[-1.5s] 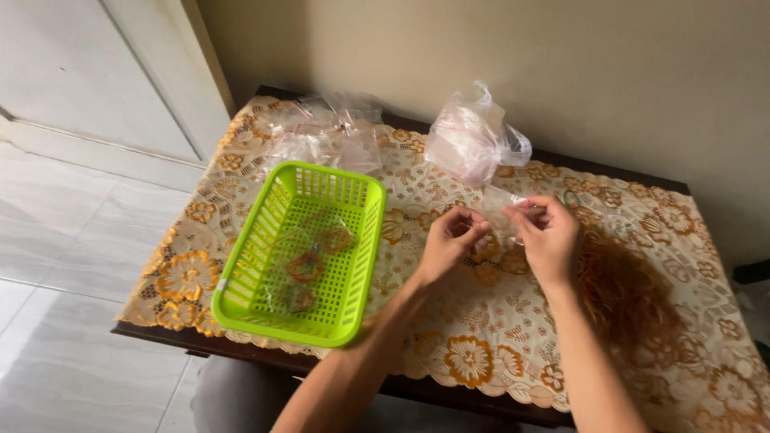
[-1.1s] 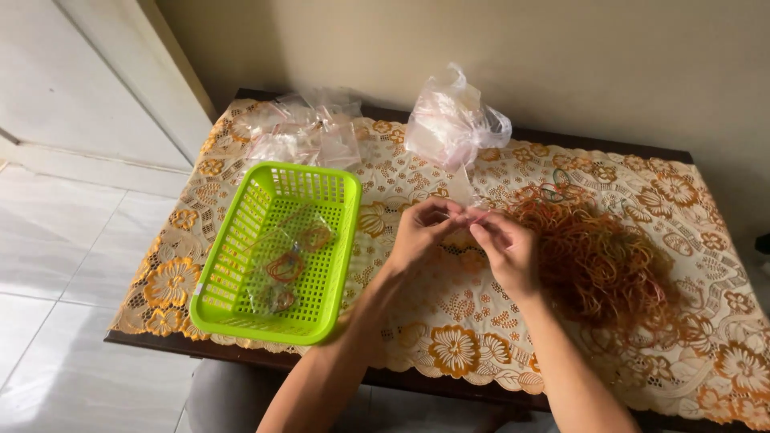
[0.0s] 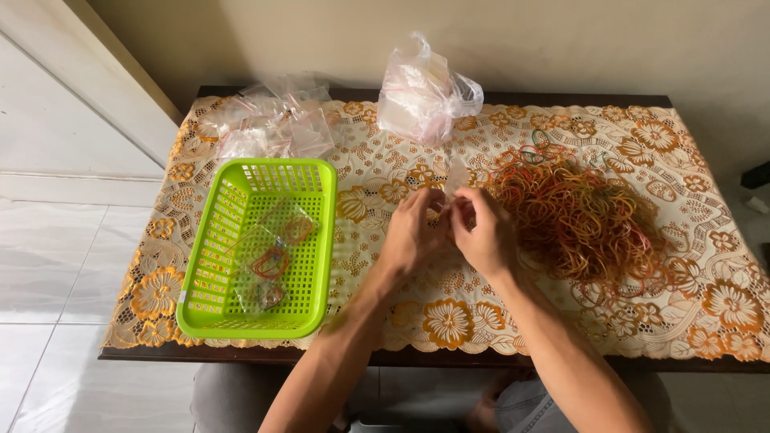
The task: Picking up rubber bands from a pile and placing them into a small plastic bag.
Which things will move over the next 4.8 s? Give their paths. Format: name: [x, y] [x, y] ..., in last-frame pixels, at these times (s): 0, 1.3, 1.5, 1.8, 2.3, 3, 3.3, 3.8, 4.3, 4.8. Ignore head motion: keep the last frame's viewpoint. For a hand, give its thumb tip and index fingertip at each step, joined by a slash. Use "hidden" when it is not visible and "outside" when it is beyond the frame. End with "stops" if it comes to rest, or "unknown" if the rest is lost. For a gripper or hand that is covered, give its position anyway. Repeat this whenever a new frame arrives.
small clear zip bag: [454, 186] [443, 187] [444, 189] [447, 192] [459, 213] [453, 205] [454, 206] [442, 195] stops
yellowish rubber band: hidden hidden hidden hidden hidden hidden hidden hidden [483, 226] [486, 194]
left hand: [451, 214]/[447, 203] [424, 210]/[433, 195] [427, 207]/[429, 192] [431, 208]/[431, 190] [468, 242]/[469, 187] [461, 220]/[464, 194] [462, 217]/[466, 193] [452, 203]/[445, 178] stops
right hand: [456, 205]/[453, 197] [458, 206]/[455, 204] [460, 208]/[459, 205] [464, 206]/[470, 199] [473, 207]/[474, 200] [469, 204]/[468, 197] [470, 199]/[470, 193] [546, 182]/[547, 179] [485, 231]/[486, 221] [496, 195]/[496, 192]

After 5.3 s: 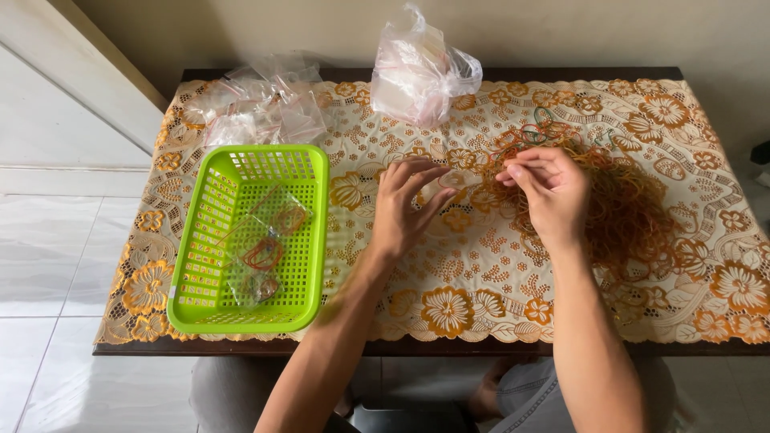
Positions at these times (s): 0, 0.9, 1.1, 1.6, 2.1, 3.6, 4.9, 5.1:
yellowish rubber band: [498, 179] [498, 169] [488, 175] [470, 184] [467, 187] hidden hidden hidden
left hand: [454, 191]/[447, 170] [459, 198]/[454, 176] [462, 200]/[457, 178] [463, 200]/[459, 178] [466, 207]/[462, 184] [455, 194]/[445, 172] stops
right hand: [511, 165]/[519, 156] [501, 174]/[509, 162] [496, 175]/[504, 164] [476, 184]/[481, 174] [474, 181]/[487, 180] [519, 182]/[524, 175] [526, 167]/[525, 162] [529, 168]/[533, 164]

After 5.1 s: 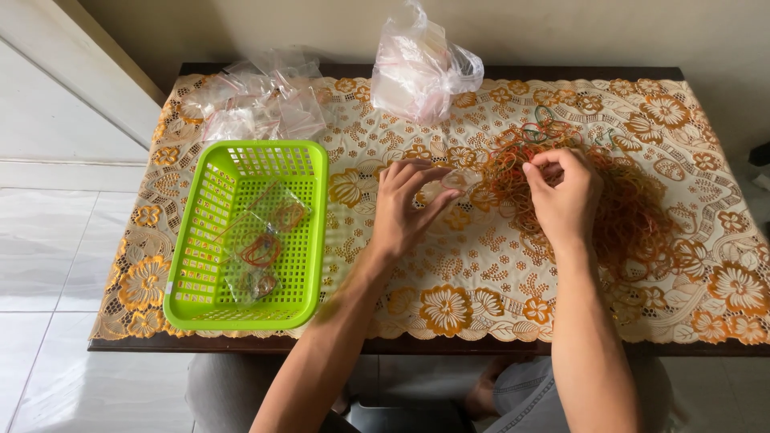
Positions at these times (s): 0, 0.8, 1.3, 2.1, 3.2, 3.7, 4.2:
orange rubber band: [523, 167] [517, 167] [519, 163] [509, 169] [513, 168] [487, 179] [457, 191]
right hand: [530, 167]/[534, 163] [522, 166]/[524, 159] [524, 163]/[520, 172] [521, 169]/[513, 157] [522, 164]/[516, 173] [492, 181]/[491, 174] [468, 195]/[461, 191]

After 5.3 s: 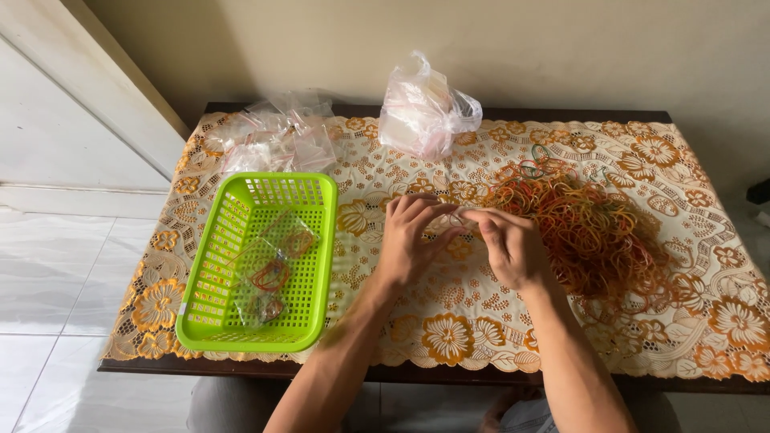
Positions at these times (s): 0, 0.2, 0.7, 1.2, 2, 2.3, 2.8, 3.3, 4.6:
small clear zip bag: [449, 224] [446, 224] [446, 223] [448, 214] [436, 209] [439, 213] stops
red rubber band: hidden hidden hidden hidden hidden [515, 212] [521, 200] [530, 193] [529, 183]
left hand: [460, 231]/[454, 209] [461, 232]/[456, 210] [460, 230]/[457, 210] [455, 223]/[446, 202] stops
right hand: [485, 219]/[459, 219] [476, 217]/[449, 232] [475, 218]/[452, 230] [488, 209]/[480, 203] [525, 207]/[531, 210] [523, 210]/[523, 211] [530, 200]/[528, 187] [537, 189]/[537, 181] [541, 185]/[537, 177]

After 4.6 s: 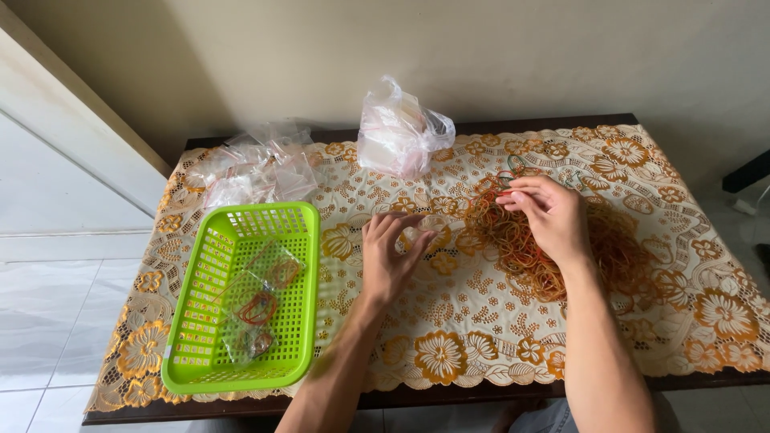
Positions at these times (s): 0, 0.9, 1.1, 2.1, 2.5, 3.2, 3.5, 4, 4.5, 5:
small clear zip bag: [421, 229] [422, 228] [422, 229] [425, 231] [425, 236] [425, 236] [430, 232] [436, 220] stops
red rubber band: [503, 194] [511, 190] [515, 186] [487, 199] [434, 229] [432, 229] [432, 229] [430, 229] stops
left hand: [433, 235]/[421, 220] [434, 234]/[421, 220] [434, 235]/[421, 219] [436, 237]/[425, 220] [440, 241]/[431, 223] [438, 247]/[433, 220] [442, 247]/[435, 212] [434, 243]/[429, 206] stops
right hand: [515, 195]/[510, 188] [516, 187]/[513, 198] [523, 185]/[512, 190] [491, 202]/[495, 191] [444, 229]/[436, 227] [428, 245]/[436, 251] [450, 229]/[439, 229] [452, 220]/[445, 221] [452, 221]/[448, 225] [453, 220]/[450, 211]

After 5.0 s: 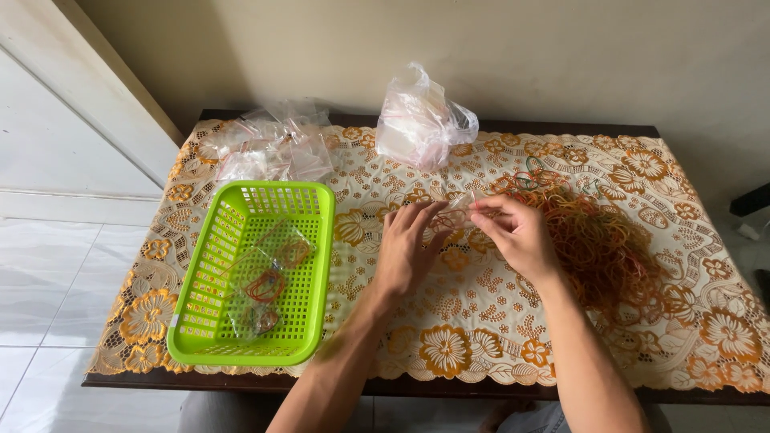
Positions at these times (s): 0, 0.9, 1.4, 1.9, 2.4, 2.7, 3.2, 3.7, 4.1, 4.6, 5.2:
thin orange rubber band: hidden hidden hidden hidden hidden hidden hidden [514, 207] [513, 200] [536, 191] [525, 196]
left hand: [450, 233]/[447, 202] [439, 214]/[445, 215] [440, 218]/[426, 186] [461, 240]/[453, 203] [461, 246]/[453, 204] [462, 245]/[458, 215] [453, 233]/[449, 215] stops
right hand: [474, 217]/[471, 208] [480, 213]/[477, 199] [484, 210]/[475, 212] [479, 214]/[458, 214] [469, 223]/[461, 216] [482, 221]/[472, 216] [505, 210]/[492, 204] [518, 211]/[520, 206] [532, 201]/[531, 196] [544, 195]/[543, 190] [531, 201]/[529, 188]

